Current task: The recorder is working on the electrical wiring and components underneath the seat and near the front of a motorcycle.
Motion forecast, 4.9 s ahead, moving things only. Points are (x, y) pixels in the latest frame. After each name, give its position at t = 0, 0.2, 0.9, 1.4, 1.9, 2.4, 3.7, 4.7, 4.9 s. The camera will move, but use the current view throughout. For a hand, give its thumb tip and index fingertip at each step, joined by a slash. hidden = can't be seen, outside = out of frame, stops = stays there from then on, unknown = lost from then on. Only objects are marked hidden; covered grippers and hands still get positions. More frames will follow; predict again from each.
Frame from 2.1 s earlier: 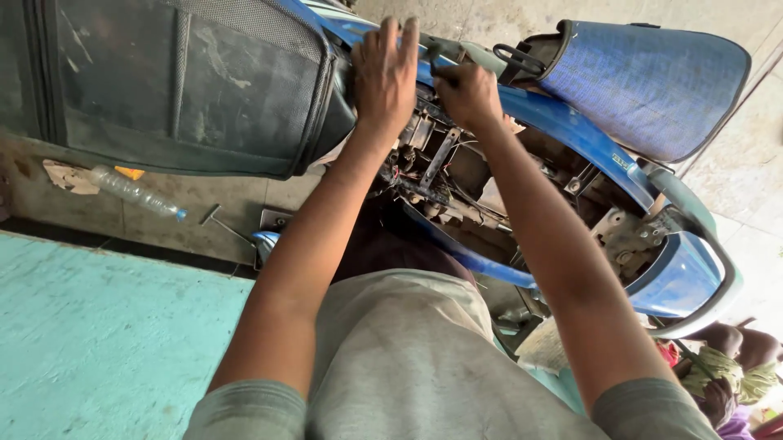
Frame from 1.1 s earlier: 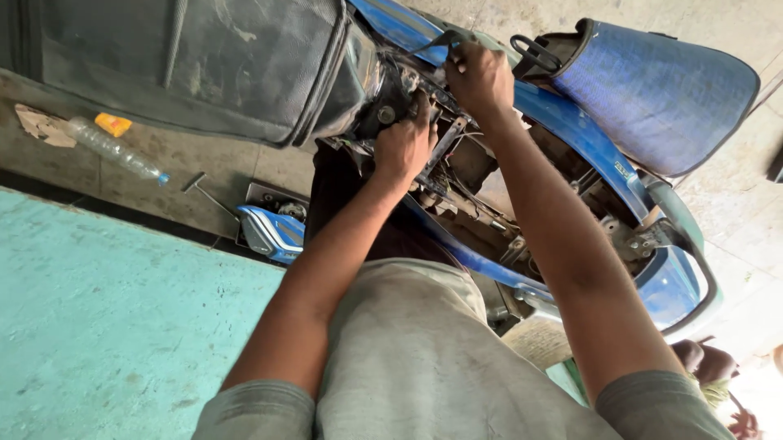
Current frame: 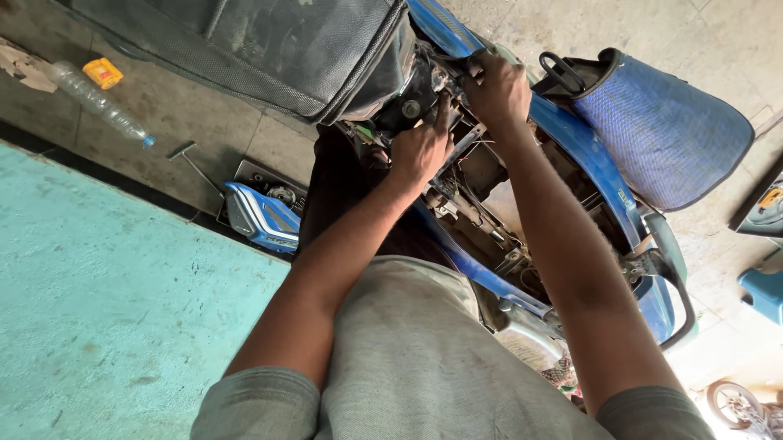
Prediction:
left hand: (451, 136)/(441, 92) (450, 138)/(440, 95) (462, 137)/(451, 96) (482, 128)/(449, 91) (477, 122)/(448, 101) (456, 138)/(441, 95) (380, 224)/(386, 217) (336, 209)/(346, 212) (323, 193)/(330, 185)
right hand: (469, 72)/(471, 60) (464, 74)/(462, 64) (465, 74)/(469, 68) (464, 77)/(466, 70) (458, 77)/(466, 73) (463, 81)/(466, 79) (427, 135)/(443, 98) (416, 121)/(440, 92) (420, 116)/(451, 88)

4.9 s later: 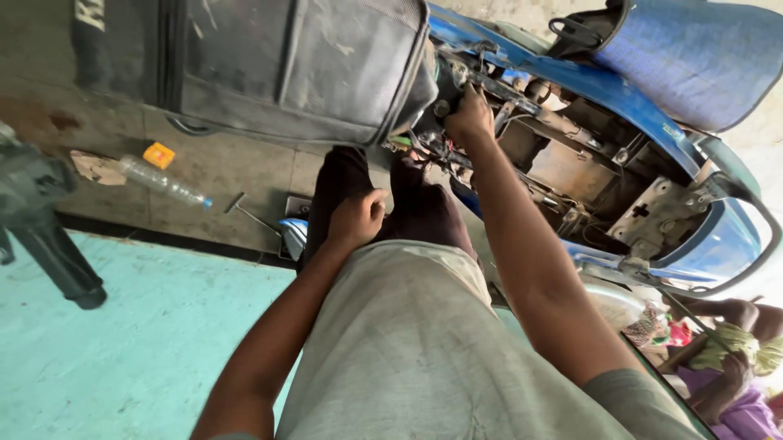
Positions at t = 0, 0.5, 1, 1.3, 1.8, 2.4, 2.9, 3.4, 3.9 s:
left hand: (382, 205)/(386, 197) (348, 186)/(347, 158) (396, 194)/(391, 181) (428, 193)/(418, 187) (423, 148)/(411, 150) (413, 149)/(405, 151) (418, 156)/(410, 159) (438, 166)/(430, 161) (426, 163)/(425, 162)
right hand: (448, 113)/(469, 80) (456, 122)/(472, 85) (479, 145)/(473, 143) (504, 46)/(503, 10) (446, 176)/(431, 164) (437, 170)/(433, 159) (440, 178)/(444, 174) (435, 161)/(436, 157) (424, 153)/(410, 137)

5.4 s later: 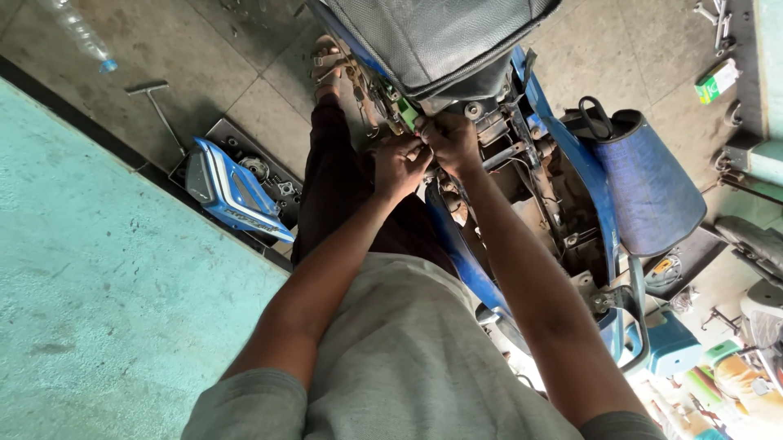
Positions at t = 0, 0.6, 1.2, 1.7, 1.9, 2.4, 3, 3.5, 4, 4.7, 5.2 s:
black tank cover strap: (418, 120) (423, 123) (431, 114) (433, 119) (431, 117) (432, 130) (433, 128) (425, 125) (431, 131) stops
left hand: (429, 146)/(428, 150) (431, 149)/(425, 153) (439, 142)/(438, 133) (442, 133)/(433, 123) (437, 122)/(433, 124) (443, 167)/(444, 142) (437, 148)/(435, 148) (426, 151)/(425, 148) (432, 151)/(429, 151) (451, 145)/(437, 144) (433, 168)/(431, 153)
right hand: (419, 123)/(422, 130) (427, 123)/(427, 129) (453, 124)/(459, 104) (472, 150)/(463, 150) (474, 150)/(467, 152) (465, 146)/(457, 145) (442, 130)/(435, 109) (422, 137)/(428, 141) (439, 152)/(445, 142) (430, 186)/(437, 185) (432, 194)/(437, 196)

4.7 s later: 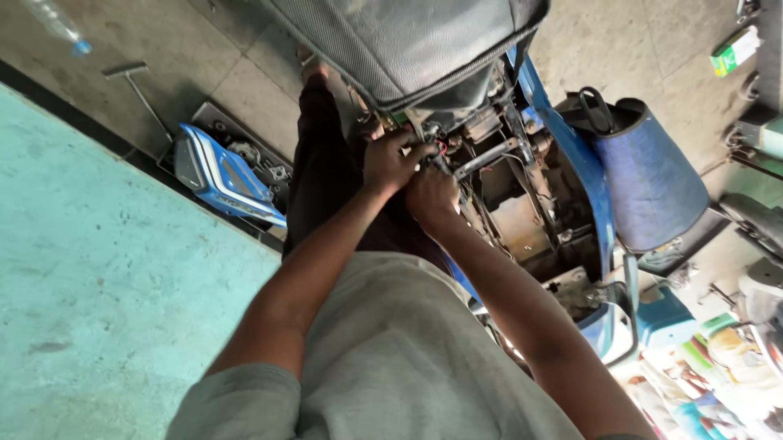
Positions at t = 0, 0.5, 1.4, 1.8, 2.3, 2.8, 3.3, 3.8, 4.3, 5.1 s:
black tank cover strap: (522, 49) (522, 49) (522, 49) (522, 49) (522, 49) (522, 49) (522, 49) hidden hidden (506, 71)
left hand: (433, 147)/(420, 144) (414, 173)/(412, 157) (409, 156)/(405, 154) (403, 145)/(398, 135) (408, 150)/(404, 144) (432, 149)/(417, 129) (436, 158)/(415, 154) (513, 81)/(510, 71) (494, 87)/(498, 84) (501, 100)/(491, 101)
right hand: (415, 184)/(423, 182) (416, 195)/(422, 196) (422, 144)/(415, 129) (406, 167)/(415, 144) (423, 152)/(426, 141) (428, 169)/(431, 168) (453, 164)/(454, 154) (524, 119)/(531, 117) (509, 125)/(505, 128) (535, 53)/(534, 40)

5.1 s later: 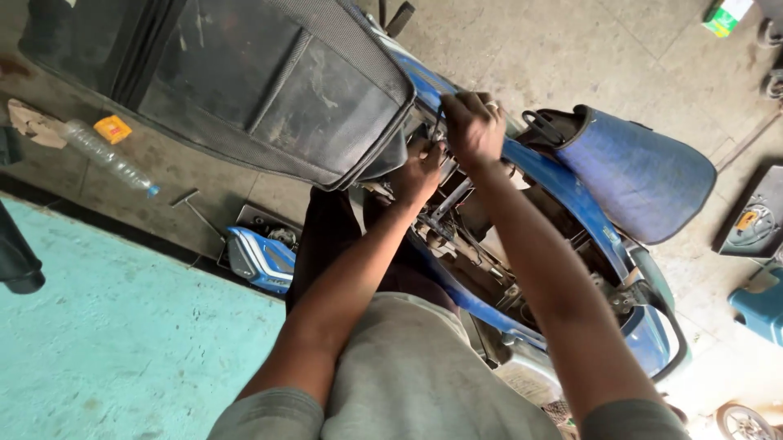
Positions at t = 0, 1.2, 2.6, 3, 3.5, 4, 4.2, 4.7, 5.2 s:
black tank cover strap: (440, 122) (434, 137) (462, 162) (451, 134) (434, 126) (433, 129) (434, 132) (445, 138) (443, 141)
left hand: (442, 147)/(437, 149) (439, 135)/(435, 145) (437, 160)/(443, 153) (440, 159)/(437, 159) (435, 157)/(433, 156) (430, 153)/(427, 150) (432, 151)/(430, 154) (435, 141)/(430, 130) (435, 145)/(426, 142)
right hand: (445, 107)/(440, 98) (449, 130)/(442, 146) (475, 184)/(463, 191) (449, 119)/(453, 113) (435, 146)/(427, 133) (436, 143)/(429, 137) (443, 136)/(447, 147) (458, 178)/(464, 177) (450, 190)/(459, 187)

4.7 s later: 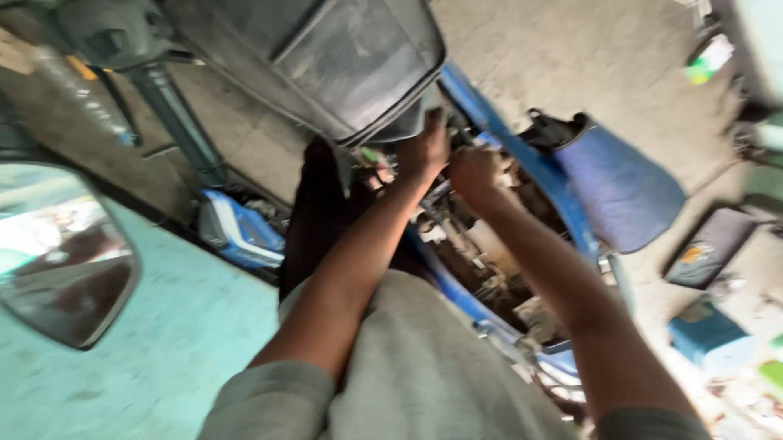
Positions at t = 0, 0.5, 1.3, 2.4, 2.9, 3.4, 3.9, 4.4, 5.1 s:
left hand: (442, 129)/(440, 118) (442, 133)/(433, 129) (65, 159)/(70, 133) outside outside outside outside outside outside
right hand: (455, 172)/(460, 172) (447, 181)/(454, 180) (305, 106)/(316, 87) (280, 28)/(322, 22) (48, 118)/(49, 137) (151, 53)/(164, 59) (150, 10)/(155, 8) outside outside

